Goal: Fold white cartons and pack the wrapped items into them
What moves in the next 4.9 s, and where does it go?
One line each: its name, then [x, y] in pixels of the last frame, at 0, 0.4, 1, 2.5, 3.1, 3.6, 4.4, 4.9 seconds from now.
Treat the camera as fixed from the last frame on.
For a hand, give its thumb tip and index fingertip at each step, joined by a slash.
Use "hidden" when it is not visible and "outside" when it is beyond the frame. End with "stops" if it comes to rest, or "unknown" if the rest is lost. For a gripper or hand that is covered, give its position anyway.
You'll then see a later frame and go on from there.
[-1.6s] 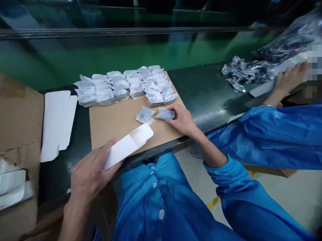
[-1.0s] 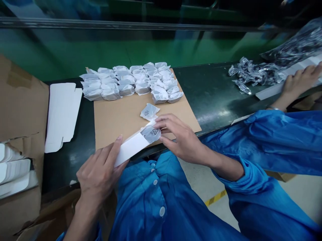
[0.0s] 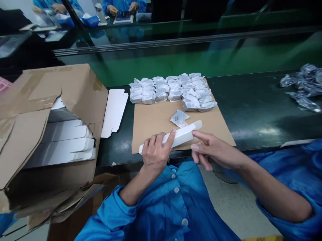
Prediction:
white carton: [174, 139] [240, 129] outside stops
white carton: [113, 112] [114, 107] [163, 109] [159, 150] [162, 161] [162, 161] [147, 135] [154, 140]
left hand: [175, 144]/[178, 131] [123, 117]/[116, 112] [155, 143]/[152, 129] [169, 147]/[155, 128] [169, 153]/[161, 139] [170, 156]/[156, 128] [141, 124]/[139, 117] [159, 148]/[162, 136]

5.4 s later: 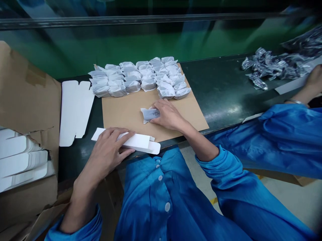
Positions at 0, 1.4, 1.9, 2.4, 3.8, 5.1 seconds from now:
white carton: [127, 140] [127, 142] [129, 144] [127, 139] [124, 138] [217, 98]
wrapped item: [151, 114] [156, 133] [158, 135] [156, 130] [151, 137] hidden
left hand: [134, 148]/[135, 133] [135, 143]/[129, 133] [133, 147]/[128, 135] [134, 144]/[129, 131] [132, 145]/[131, 134] [86, 119]/[69, 109]
right hand: [152, 119]/[151, 110] [161, 139]/[154, 133] [159, 141]/[154, 127] [161, 136]/[154, 129] [158, 139]/[150, 133] [222, 80]/[224, 80]

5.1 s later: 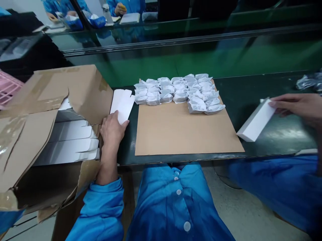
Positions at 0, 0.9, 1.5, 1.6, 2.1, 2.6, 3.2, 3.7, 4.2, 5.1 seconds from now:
white carton: [258, 120] outside outside outside outside outside outside outside outside hidden
white carton: [121, 109] [176, 153] [188, 133] [179, 134] [167, 161] [172, 162] [170, 167] [156, 133] [156, 139] [155, 140]
wrapped item: [197, 108] [197, 108] [197, 108] [197, 108] [197, 108] [197, 108] [197, 108] [197, 108] [196, 108] [196, 134]
wrapped item: hidden hidden hidden hidden hidden hidden [200, 103] [200, 103] [197, 102] [193, 116]
left hand: [126, 120]/[117, 111] [155, 148]/[157, 145] [151, 145]/[147, 128] [170, 161]/[148, 127] [175, 155]/[168, 143] [179, 159]/[163, 135] [177, 162]/[168, 136] [145, 120]/[138, 112] [161, 145]/[164, 133] [188, 120]/[193, 119]
right hand: [267, 101]/[270, 101] [177, 163]/[175, 140] [190, 146]/[190, 131] [186, 147]/[188, 131] [182, 142]/[175, 136] [175, 147]/[173, 144] [176, 161]/[167, 153] [200, 114]/[195, 111] [200, 112]/[196, 111] [201, 136]/[194, 133]

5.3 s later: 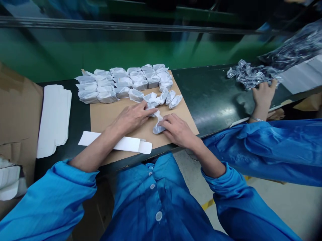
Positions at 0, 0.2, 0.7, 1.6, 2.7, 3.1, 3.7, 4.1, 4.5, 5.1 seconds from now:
white carton: [117, 143] [117, 143] [117, 143] [119, 154] [141, 136] [197, 112] [259, 101] stops
white carton: [52, 120] [52, 120] [52, 120] [52, 120] [52, 120] [50, 111] [99, 149] [140, 158] [147, 151] [117, 147]
wrapped item: [159, 127] [159, 124] [212, 135] [152, 145] hidden hidden hidden hidden hidden hidden
wrapped item: [153, 110] [153, 110] [151, 106] [146, 106] stops
left hand: [147, 115]/[156, 110] [150, 118]/[156, 107] [148, 111]/[151, 97] [127, 159]/[131, 141] [137, 146]/[131, 130] [57, 126]/[59, 126] [102, 180]/[56, 172] [114, 164]/[120, 158] [122, 155]/[124, 148] [133, 147]/[100, 129]
right hand: [165, 130]/[159, 126] [162, 133]/[157, 123] [196, 140]/[190, 133] [157, 153]/[149, 141] [170, 125]/[172, 125] [188, 93]/[187, 87] [112, 151]/[113, 149] [146, 165]/[136, 143] [152, 155]/[143, 141] [136, 168]/[132, 141]

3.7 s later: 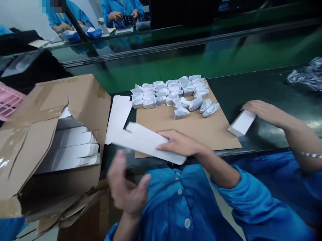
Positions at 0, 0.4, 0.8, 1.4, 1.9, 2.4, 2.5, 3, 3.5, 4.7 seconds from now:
white carton: [146, 142] [176, 156] [183, 152] [161, 142] [171, 157] [171, 159] [170, 158] [172, 162] [157, 137] [155, 137]
wrapped item: [181, 113] [181, 113] [181, 113] [181, 113] [181, 113] [181, 113] [181, 113] [181, 113] [178, 117] [192, 125]
left hand: [149, 164]/[128, 149] [155, 155]/[158, 153] [161, 150]/[162, 145] [172, 145]/[149, 126] [174, 154]/[167, 142] [177, 155]/[152, 129] [176, 156]/[157, 131] [168, 146]/[156, 133] [153, 128]/[148, 118] [159, 147]/[162, 134]
right hand: [155, 145]/[155, 144] [180, 164]/[173, 143] [187, 156]/[179, 141] [172, 163]/[171, 139] [184, 119]/[179, 130] [171, 143]/[168, 143] [171, 147]/[167, 145] [171, 140]/[167, 134] [189, 125]/[185, 124] [194, 131]/[194, 122]

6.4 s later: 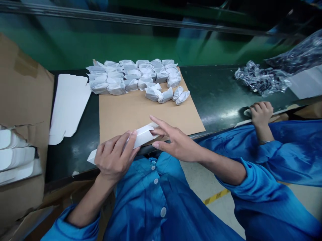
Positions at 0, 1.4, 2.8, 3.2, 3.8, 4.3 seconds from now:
white carton: [128, 142] [298, 93] stops
white carton: [67, 107] [142, 146] [136, 150] [141, 157] [141, 158] [130, 127]
left hand: [142, 145]/[140, 130] [118, 155]/[109, 136] [149, 145]/[136, 129] [152, 147]/[139, 133] [152, 152]/[139, 126] [115, 111]/[103, 100]
right hand: [152, 146]/[147, 116] [151, 156]/[146, 147] [149, 144]/[143, 130] [145, 136]/[144, 130] [146, 151]/[140, 145] [171, 94]/[165, 93]

